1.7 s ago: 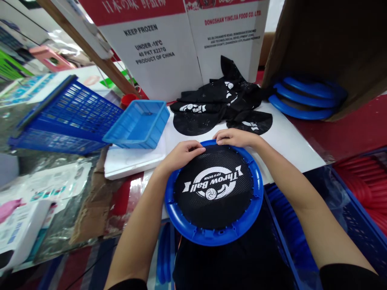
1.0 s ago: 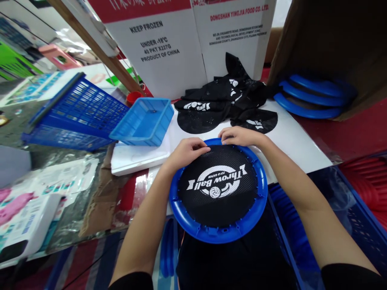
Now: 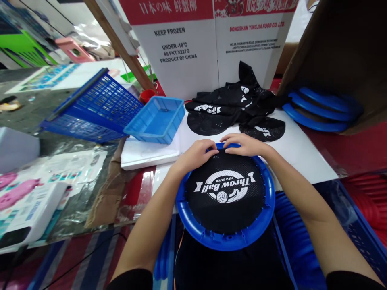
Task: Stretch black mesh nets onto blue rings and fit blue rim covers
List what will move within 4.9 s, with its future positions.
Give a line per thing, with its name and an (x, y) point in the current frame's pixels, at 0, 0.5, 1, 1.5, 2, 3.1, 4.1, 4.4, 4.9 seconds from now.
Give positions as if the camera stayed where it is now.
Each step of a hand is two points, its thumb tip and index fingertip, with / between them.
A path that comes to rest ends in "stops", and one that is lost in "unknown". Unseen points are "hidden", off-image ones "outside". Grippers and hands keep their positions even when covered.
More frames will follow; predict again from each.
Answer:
blue ring with black Throw Ball mesh: (226, 194) (226, 195) (225, 195) (228, 196) (230, 188) (229, 202) stops
left hand: (218, 151)/(216, 154) (217, 149)/(214, 152) (217, 149)/(213, 152) (222, 156)/(220, 157) (224, 157)/(223, 151) (226, 161)/(222, 161) (223, 158)/(219, 160) (224, 159)/(219, 160) (221, 171)/(217, 166)
right hand: (226, 151)/(224, 151) (225, 147)/(224, 149) (224, 148)/(223, 150) (229, 149)/(227, 150) (243, 147)/(237, 148) (228, 157)/(229, 157) (226, 153)/(225, 156) (229, 154)/(229, 158) (227, 161)/(222, 159)

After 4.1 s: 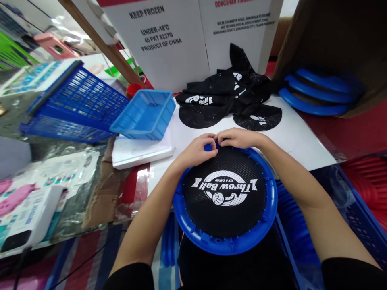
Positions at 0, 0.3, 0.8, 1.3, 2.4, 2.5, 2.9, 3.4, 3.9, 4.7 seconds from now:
blue ring with black Throw Ball mesh: (225, 195) (224, 194) (224, 195) (227, 184) (220, 178) stops
left hand: (217, 150)/(214, 152) (218, 151)/(214, 153) (216, 164)/(212, 159) (206, 150)/(204, 152) (199, 141)/(198, 143) (200, 140)/(199, 142) (207, 144)/(208, 141) (207, 147)/(204, 147) (201, 136)/(202, 138) (202, 136)/(201, 139)
right hand: (220, 145)/(220, 148) (223, 146)/(224, 149) (222, 153)/(216, 151) (221, 145)/(216, 145) (224, 135)/(225, 136) (225, 133)/(225, 135) stops

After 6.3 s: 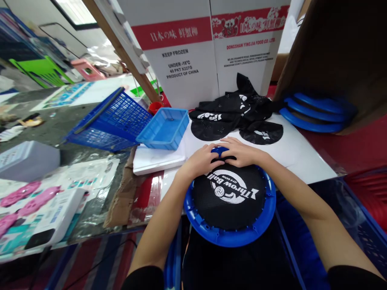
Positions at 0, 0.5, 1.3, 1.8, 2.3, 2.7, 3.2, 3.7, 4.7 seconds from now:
blue ring with black Throw Ball mesh: (229, 194) (228, 193) (228, 194) (228, 195) (222, 196) (221, 196) (226, 195) (224, 191) (226, 190)
blue rim cover: (316, 107) (316, 107) (316, 107) (316, 107) (316, 107) (316, 107) (316, 107) (313, 109) (250, 109)
left hand: (221, 162)/(218, 162) (220, 151)/(218, 152) (218, 150)/(219, 145) (219, 150)/(218, 149) (222, 154)/(223, 153) (223, 154)/(224, 157) (221, 153)/(222, 158) (216, 150)/(215, 153) outside
right hand: (226, 160)/(220, 162) (223, 150)/(224, 151) (224, 150)/(224, 153) (224, 149)/(224, 152) (223, 149)/(224, 153) (224, 151)/(225, 153) (270, 105)/(262, 107) (283, 114)/(288, 113) (264, 143)/(260, 126)

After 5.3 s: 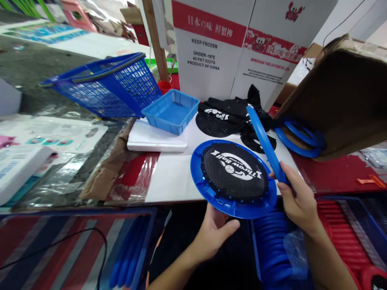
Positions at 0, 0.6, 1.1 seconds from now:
blue ring with black Throw Ball mesh: (233, 177) (226, 184) (230, 186)
blue rim cover: (266, 145) (239, 165) (234, 175)
left hand: (238, 222)/(232, 189) (246, 217)/(235, 193) (250, 223)/(242, 192)
right hand: (277, 183)/(283, 163) (292, 212)/(275, 188) (286, 216)/(266, 196)

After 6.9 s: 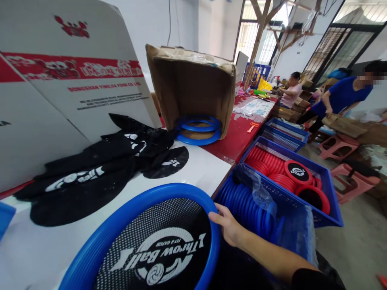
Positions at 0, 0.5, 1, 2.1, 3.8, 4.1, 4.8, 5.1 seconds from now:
blue ring with black Throw Ball mesh: (148, 251) (151, 239) (136, 240) (190, 205) hidden (222, 228) (174, 233) (183, 226)
blue rim cover: (144, 246) (148, 233) (133, 234) (191, 201) hidden (216, 222) (174, 224) (182, 217)
right hand: (207, 215)/(202, 208) (215, 236)/(208, 230) (205, 222)/(201, 214) (214, 254)/(208, 232) unknown

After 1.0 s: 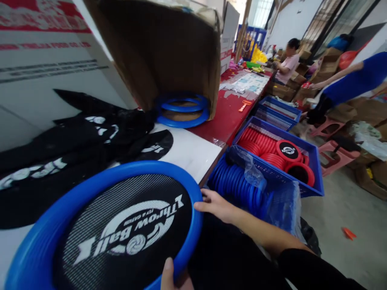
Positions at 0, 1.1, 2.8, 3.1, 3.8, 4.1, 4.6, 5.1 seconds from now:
blue ring with black Throw Ball mesh: (115, 234) (177, 192) hidden (208, 217) (135, 238) (149, 227) (131, 222) (121, 218)
blue rim cover: (111, 228) (178, 187) hidden (201, 211) (134, 228) (147, 217) (129, 214) (119, 211)
right hand: (192, 208)/(190, 199) (204, 235)/(199, 214) unknown

